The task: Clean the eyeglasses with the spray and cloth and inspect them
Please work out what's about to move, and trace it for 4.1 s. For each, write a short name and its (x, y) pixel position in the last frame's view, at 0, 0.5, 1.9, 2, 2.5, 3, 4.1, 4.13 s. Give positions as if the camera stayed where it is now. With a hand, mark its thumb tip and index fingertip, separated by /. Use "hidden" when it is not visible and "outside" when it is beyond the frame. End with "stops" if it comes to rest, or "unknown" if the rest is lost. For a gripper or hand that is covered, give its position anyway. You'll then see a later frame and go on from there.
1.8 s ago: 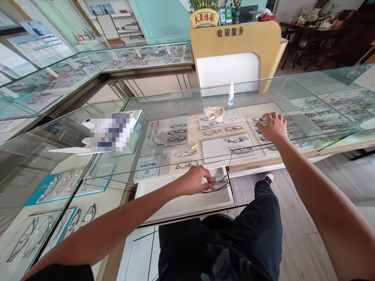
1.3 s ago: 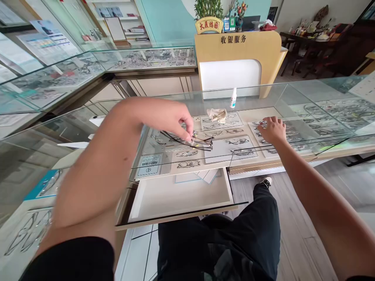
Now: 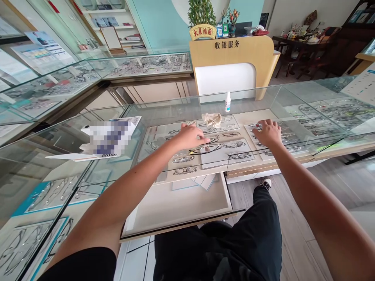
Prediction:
beige cleaning cloth: (212, 119) (222, 121) (234, 122) stops
thin-framed eyeglasses: hidden hidden (208, 128) (208, 128) (208, 131) (205, 159) (201, 129) (201, 128)
left hand: (211, 141)/(200, 146) (231, 114)/(224, 114) (210, 138)/(209, 139) (210, 138)/(209, 138) (210, 137)/(210, 137) (213, 159)/(211, 155) (200, 132)/(198, 134) (200, 132)/(198, 134)

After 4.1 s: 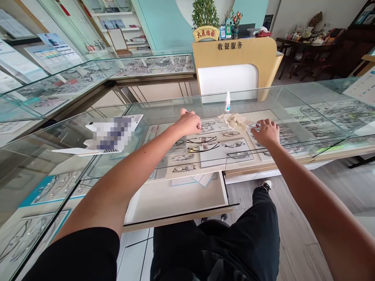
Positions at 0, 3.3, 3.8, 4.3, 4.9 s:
thin dark-rimmed eyeglasses: hidden hidden (213, 181) (202, 118) (203, 123)

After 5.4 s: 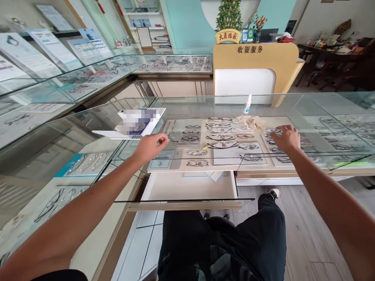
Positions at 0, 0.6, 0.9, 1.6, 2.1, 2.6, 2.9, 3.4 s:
bunch of light metal-framed eyeglasses: (197, 158) (197, 158) (197, 158) (195, 158) (191, 170) (166, 150) (178, 138) (182, 138)
left hand: (168, 141)/(166, 143) (116, 157)/(107, 154) (120, 159)/(111, 150) stops
right hand: (273, 131)/(275, 128) (200, 174)/(200, 171) (199, 169)/(198, 159) (200, 164)/(199, 161) (197, 173)/(197, 172) (180, 155)/(178, 157) (189, 138)/(190, 139) (189, 141)/(189, 138)

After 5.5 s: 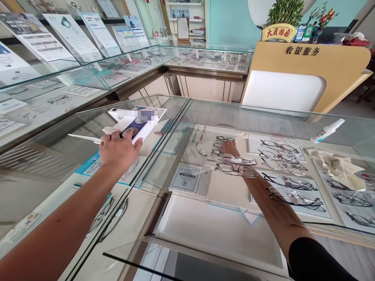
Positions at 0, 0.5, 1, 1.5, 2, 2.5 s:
black round-framed eyeglasses: (221, 151) (222, 147) (222, 176) (221, 261) (232, 144) (231, 144)
left hand: (145, 138)/(133, 129) (157, 155)/(148, 143) (157, 154)/(151, 146) stops

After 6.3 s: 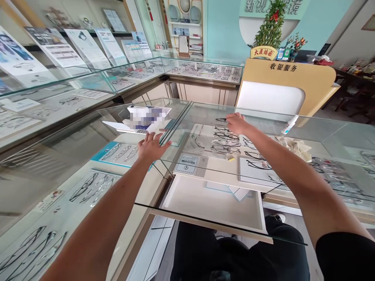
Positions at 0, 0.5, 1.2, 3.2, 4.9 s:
rimless eyeglasses: (199, 141) (199, 141) (199, 141) (208, 171) hidden
left hand: (170, 141)/(161, 134) (170, 141)/(161, 134) (162, 141)/(161, 149) (215, 170)/(213, 171) unknown
right hand: (228, 125)/(223, 124) (224, 125)/(223, 128) (276, 161)/(271, 152) (298, 166)/(299, 161) (285, 220)/(291, 203)

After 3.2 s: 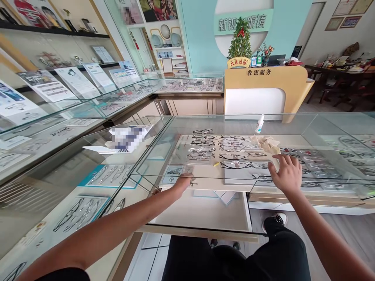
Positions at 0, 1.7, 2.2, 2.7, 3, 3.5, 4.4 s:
beige cleaning cloth: (267, 144) (267, 144) (267, 144) (267, 144) (267, 144) (267, 144) (260, 126)
rimless eyeglasses: (189, 180) hidden (179, 145) stops
right hand: (271, 162)/(272, 157) (263, 218)/(268, 199) (256, 191)/(271, 166) (253, 173)/(263, 157) (253, 173)/(261, 156) (253, 175)/(261, 158) (269, 112)/(269, 117)

